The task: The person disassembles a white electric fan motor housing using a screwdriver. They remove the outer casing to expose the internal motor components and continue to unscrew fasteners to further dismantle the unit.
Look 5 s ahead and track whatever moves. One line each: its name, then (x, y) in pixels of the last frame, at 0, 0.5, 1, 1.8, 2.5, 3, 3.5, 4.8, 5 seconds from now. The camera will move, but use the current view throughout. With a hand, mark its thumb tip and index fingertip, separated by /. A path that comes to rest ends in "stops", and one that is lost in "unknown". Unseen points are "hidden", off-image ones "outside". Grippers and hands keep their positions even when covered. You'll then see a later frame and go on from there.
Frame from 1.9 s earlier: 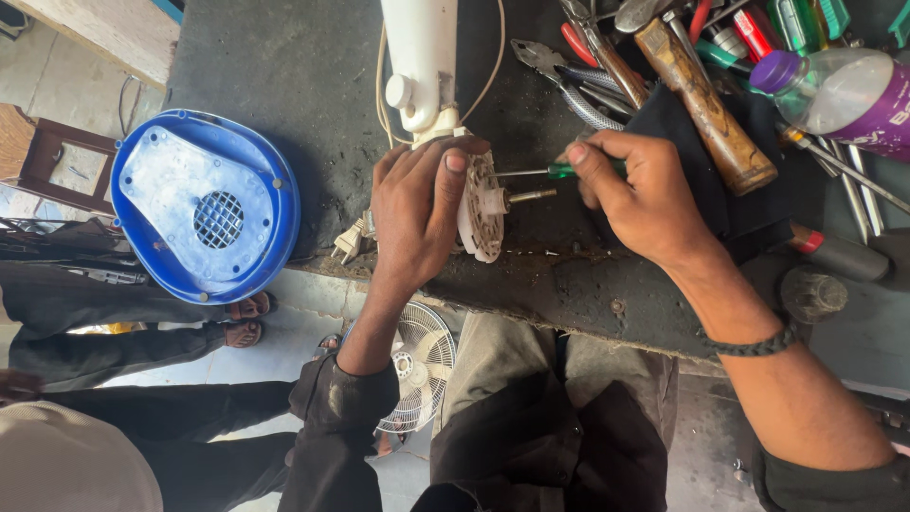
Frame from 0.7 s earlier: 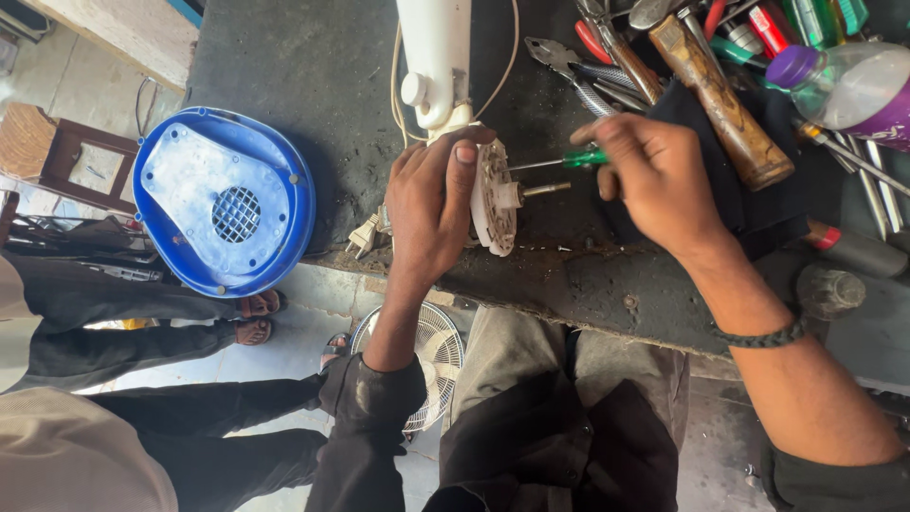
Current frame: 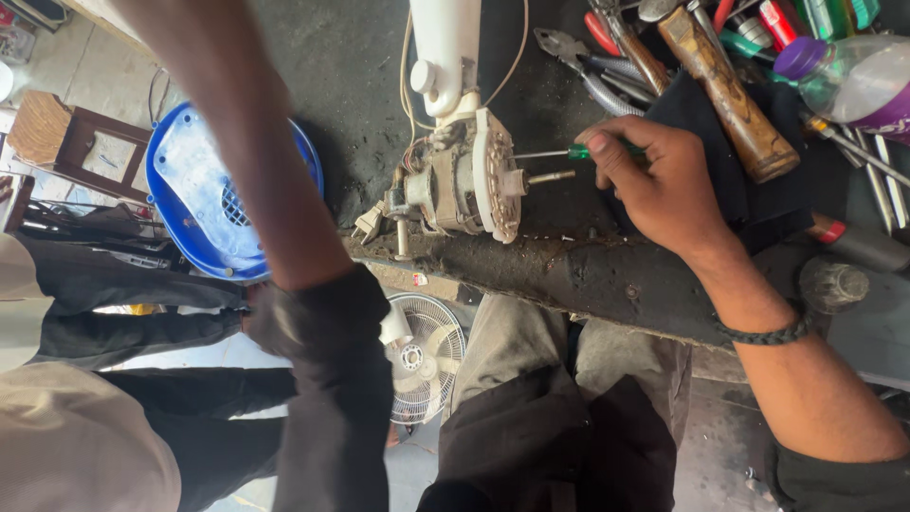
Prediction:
green-handled screwdriver: (579, 152) (581, 157) (582, 178) (589, 165) (583, 182) (567, 183) (575, 202) (582, 207) (588, 205)
round white slotted motor cover: (498, 178) (498, 178) (499, 197) (502, 197) (490, 199) (454, 191) (482, 198) (493, 197) (494, 196)
fan motor on white stand: (451, 139) (451, 139) (453, 145) (454, 140) (449, 143) (430, 132) (442, 143) (447, 152) (450, 150)
right hand: (591, 145)/(579, 147) (593, 142)/(584, 149) (599, 152)/(579, 155) (606, 165)/(595, 144) (600, 168)/(583, 173) (578, 181)/(570, 174) (591, 184)/(586, 191) (577, 208)/(587, 205) (579, 209)/(584, 204)

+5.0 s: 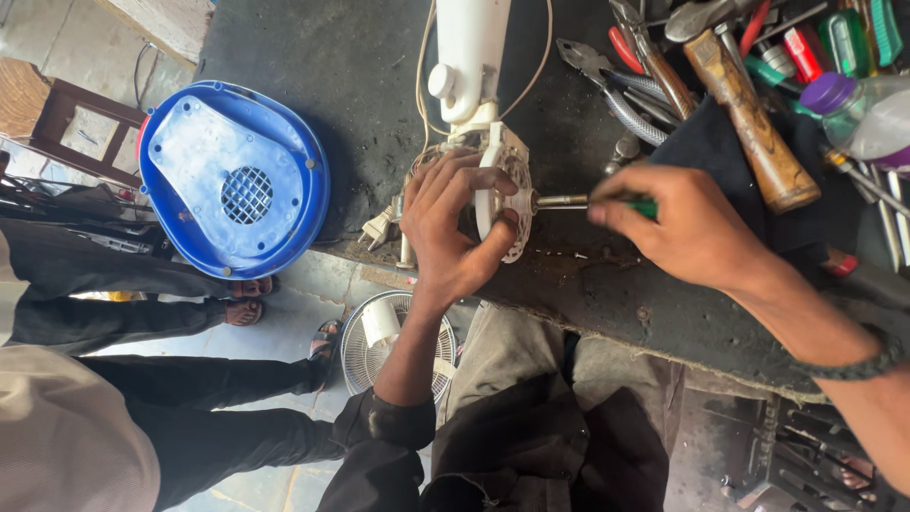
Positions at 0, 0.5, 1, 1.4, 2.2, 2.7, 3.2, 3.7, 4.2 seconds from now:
right hand: (592, 211)/(596, 206) (619, 181)/(600, 181) (610, 213)/(603, 176) (616, 196)/(598, 174) (610, 215)/(607, 187) (612, 201)/(595, 187) (604, 217)/(606, 182) (613, 206)/(600, 191) (609, 219)/(610, 186)

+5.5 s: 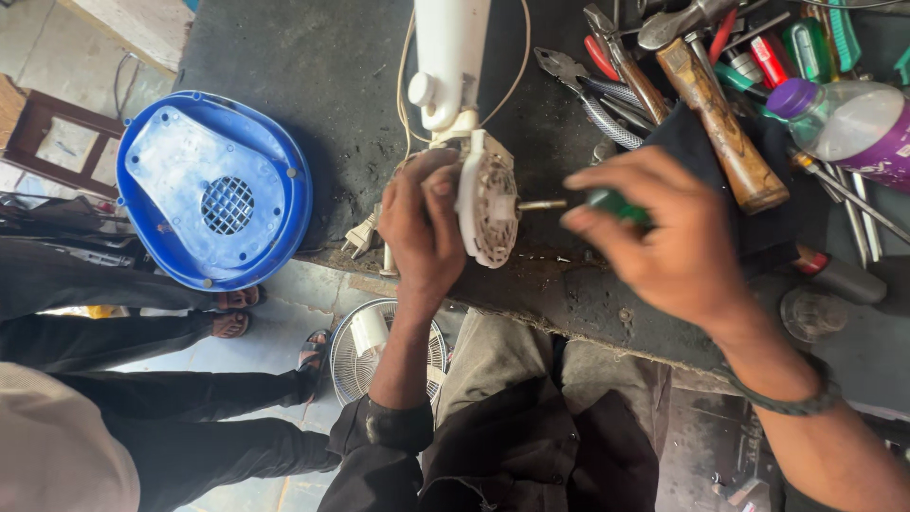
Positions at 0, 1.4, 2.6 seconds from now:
green-handled screwdriver: (606, 203) (623, 129) (543, 206)
round white slotted motor cover: (491, 201) (577, 110) (556, 107)
left hand: (438, 174)/(448, 157) (454, 182)/(463, 165) (479, 188)/(477, 169)
right hand: (580, 219)/(582, 184) (600, 129)/(594, 88) (524, 208)/(525, 194)

